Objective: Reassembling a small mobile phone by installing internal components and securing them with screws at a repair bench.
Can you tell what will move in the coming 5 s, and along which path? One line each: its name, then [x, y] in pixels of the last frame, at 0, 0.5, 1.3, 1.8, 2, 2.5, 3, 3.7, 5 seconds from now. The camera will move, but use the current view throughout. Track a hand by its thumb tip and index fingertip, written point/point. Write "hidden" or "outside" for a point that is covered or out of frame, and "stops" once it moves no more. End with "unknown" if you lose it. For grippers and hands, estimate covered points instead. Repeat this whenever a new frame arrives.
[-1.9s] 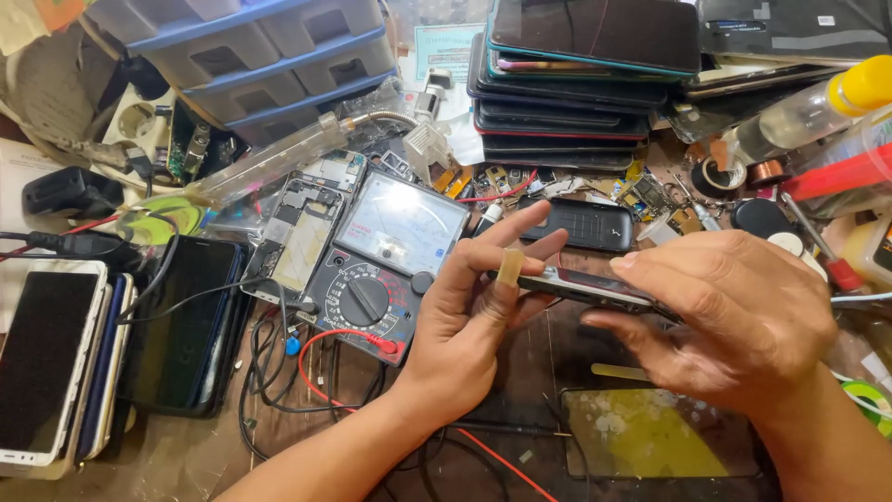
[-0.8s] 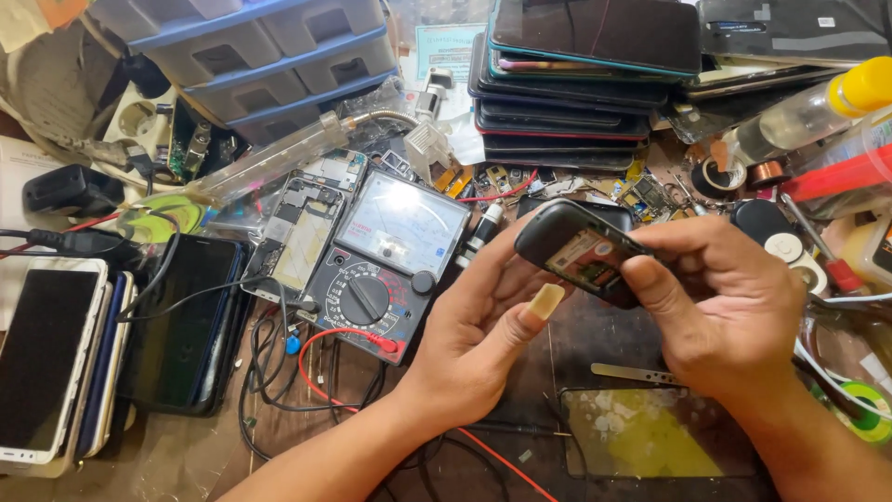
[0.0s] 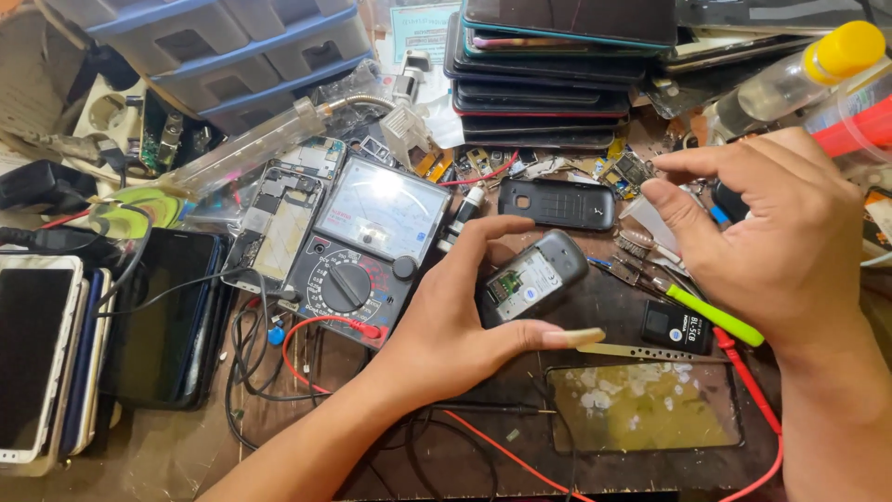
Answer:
small black mobile phone body: [530, 280] [545, 287] [560, 307] [575, 304] stops
lime green screwdriver: [711, 314] [711, 314] [712, 307] [665, 371] [642, 366] [581, 354] [558, 377] [566, 354] hidden
left hand: [567, 335]/[531, 227] [552, 314]/[546, 257] [569, 336]/[554, 284] [594, 376]/[616, 300] [584, 352]/[591, 343] [568, 342]/[544, 376] [582, 410]/[544, 380] [564, 354]/[552, 357] [538, 291]/[549, 295]
right hand: [652, 176]/[664, 168] [692, 224]/[705, 223] [705, 313]/[705, 292] [626, 371]/[645, 331] [560, 396]/[600, 360] [558, 368]/[592, 331] [586, 396]/[601, 374] [630, 368]/[603, 332] [688, 279]/[691, 259]

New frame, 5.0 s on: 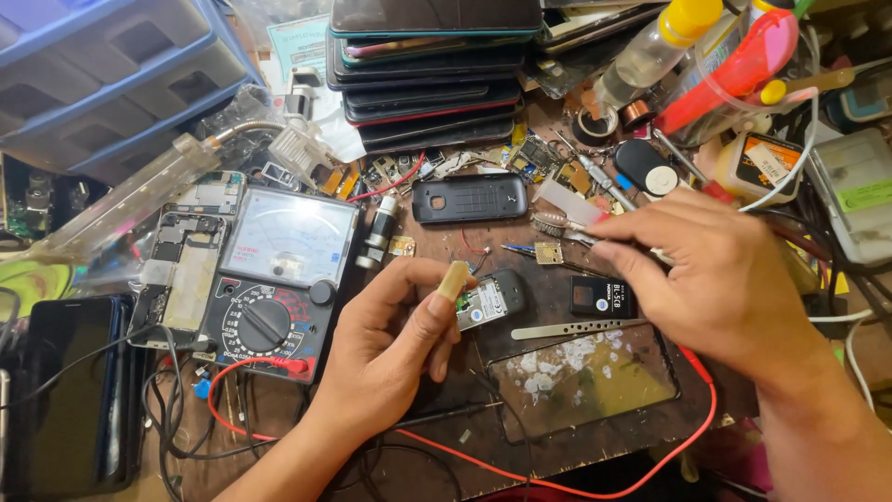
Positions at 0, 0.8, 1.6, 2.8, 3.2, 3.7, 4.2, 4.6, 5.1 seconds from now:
lime green screwdriver: hidden hidden hidden [450, 297] [436, 288] [452, 310] [461, 315] stops
thin metal screwdriver bit: hidden hidden hidden [563, 187] [539, 199] [536, 221] [526, 225] [537, 222] [533, 232]
left hand: [446, 293]/[461, 294] [453, 297]/[468, 297] [453, 297]/[467, 300] [459, 304]/[469, 285] [450, 296]/[447, 278] [475, 316]/[473, 293] [482, 326]/[477, 302] stops
right hand: [595, 252]/[594, 233] [623, 230]/[620, 214] [568, 269]/[582, 255] [553, 192]/[550, 158] [536, 196]/[548, 178] [533, 218]/[547, 202] [513, 235]/[528, 216] [528, 230]/[547, 210] [526, 240]/[541, 217]

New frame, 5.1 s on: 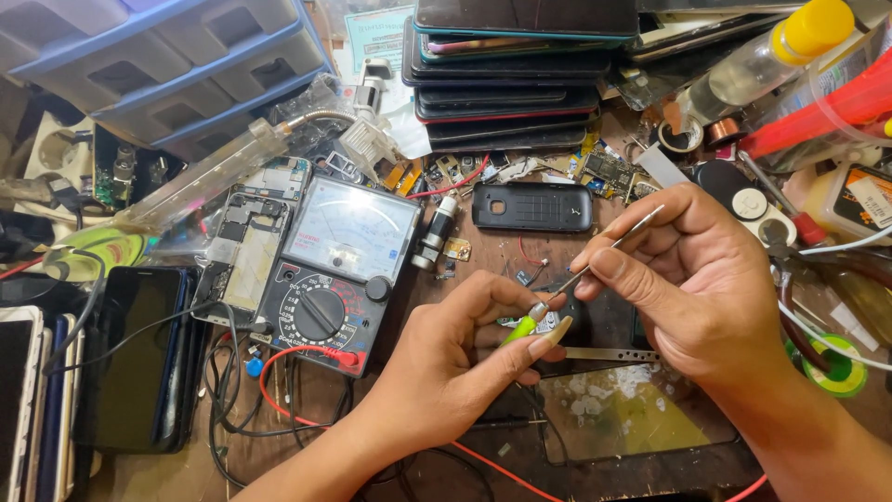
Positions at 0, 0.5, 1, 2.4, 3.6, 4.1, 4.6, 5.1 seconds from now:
small black mobile phone body: [552, 318] [552, 318] [552, 318] [552, 318] [538, 310] stops
lime green screwdriver: [521, 329] [505, 332] [499, 326] [508, 319] [697, 198] [727, 192] [655, 233] [678, 252]
thin metal screwdriver bit: [606, 251] [602, 291] [577, 300] [570, 263] [597, 210] [595, 232] [551, 305] [553, 295]
left hand: [541, 342]/[542, 317] [525, 342]/[531, 293] [512, 334]/[520, 282] [523, 335]/[509, 259] [523, 351]/[523, 268] [536, 329]/[517, 266] [513, 310]/[506, 308] [513, 309]/[499, 319]
right hand: [598, 260]/[617, 237] [573, 305]/[587, 306] [586, 315]/[572, 285] [585, 308]/[644, 214] [644, 202]/[664, 189] [661, 211]/[706, 179] [609, 275]/[638, 220] [620, 275]/[664, 232]

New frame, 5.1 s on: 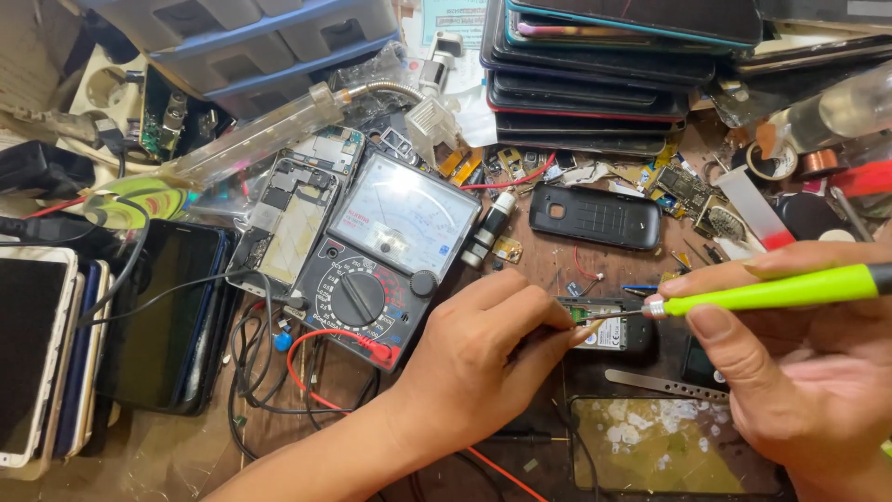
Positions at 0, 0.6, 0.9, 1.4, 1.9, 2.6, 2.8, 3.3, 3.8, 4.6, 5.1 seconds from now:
lime green screwdriver: [774, 293] [749, 322] [742, 321] [736, 332] [804, 274] [795, 293] [764, 325] [722, 314] [711, 312] [687, 313] [662, 290]
thin metal screwdriver bit: [616, 315] [597, 330] [595, 330] [589, 328] [645, 287] [634, 300] hidden hidden hidden hidden hidden
left hand: [576, 325]/[559, 335] [558, 320]/[536, 342] [562, 320]/[534, 343] [586, 333]/[538, 343] [579, 375]/[562, 295] [557, 358]/[561, 310] [566, 365]/[566, 304] [575, 360]/[562, 306] stops
right hand: [698, 306]/[760, 267] [660, 315]/[684, 316] [654, 309]/[807, 262] [651, 317]/[817, 273] [719, 278]/[709, 284] [687, 334]/[679, 286] [691, 333]/[691, 278] [664, 327]/[808, 282] [657, 323]/[785, 274] [631, 322]/[751, 290] [674, 317]/[705, 265]

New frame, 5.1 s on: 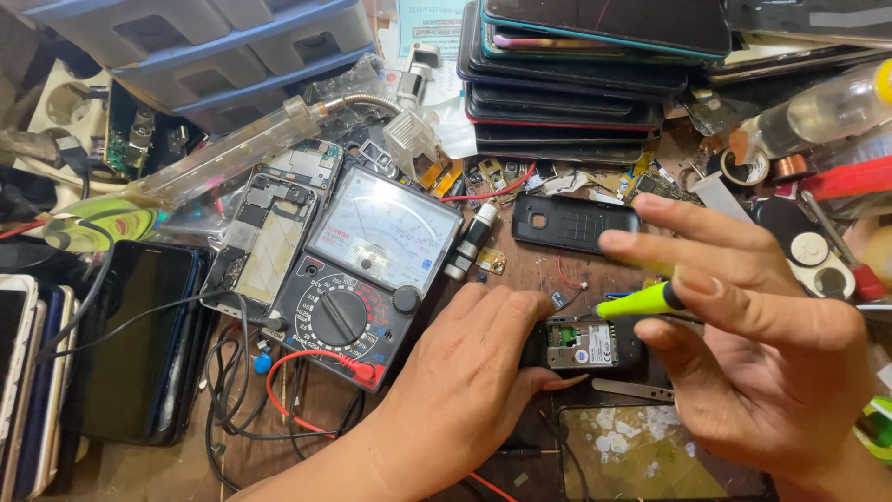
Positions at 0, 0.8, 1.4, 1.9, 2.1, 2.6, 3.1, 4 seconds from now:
lime green screwdriver: [641, 301] [655, 299] [646, 299] [661, 294] [651, 297] [786, 216] [758, 208] [705, 248]
thin metal screwdriver bit: hidden hidden hidden hidden hidden [644, 258] [654, 237] [587, 318]
left hand: [557, 368]/[548, 317] [565, 372]/[552, 321] [561, 373]/[550, 321] [561, 371]/[550, 319] [561, 370]/[550, 321] [561, 370]/[552, 318] [563, 369]/[551, 319] [553, 338]/[543, 337]
right hand: [654, 327]/[682, 277] [666, 333]/[722, 288] [658, 310]/[690, 283] [645, 324]/[739, 277] [635, 310]/[710, 278] [763, 212]/[879, 168] [729, 194]/[833, 168] [699, 245]/[770, 184]

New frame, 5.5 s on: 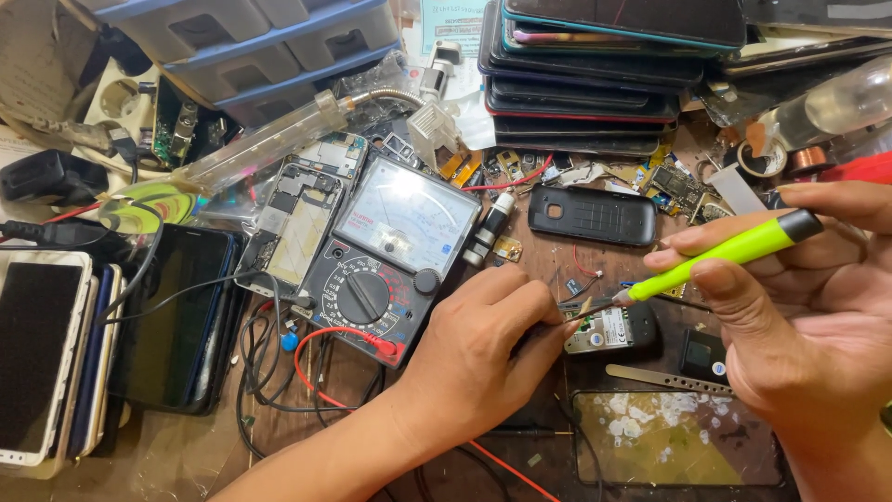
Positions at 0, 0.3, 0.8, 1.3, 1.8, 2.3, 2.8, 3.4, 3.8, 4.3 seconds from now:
lime green screwdriver: [722, 257] [722, 256] [708, 277] [673, 314] [748, 290] [746, 301] [728, 297] [694, 306] [679, 342] [682, 349]
thin metal screwdriver bit: [591, 311] [591, 311] [586, 318] [580, 324] [623, 317] [634, 335] [632, 333] hidden hidden hidden
left hand: [565, 322]/[537, 333] [564, 322]/[537, 333] [560, 318]/[536, 340] [563, 318]/[534, 340] [576, 390]/[559, 304] [587, 357]/[555, 310] [587, 353]/[556, 310] [582, 356]/[560, 307] [580, 361]/[553, 316] [584, 368]/[560, 318]
right hand: [702, 265]/[785, 201] [704, 263]/[784, 200] [664, 286]/[681, 267] [631, 325]/[745, 281] [681, 299]/[822, 241] [687, 311]/[819, 260] [678, 304]/[790, 255] [650, 318]/[680, 298] [703, 355]/[724, 336] [686, 358]/[726, 344]

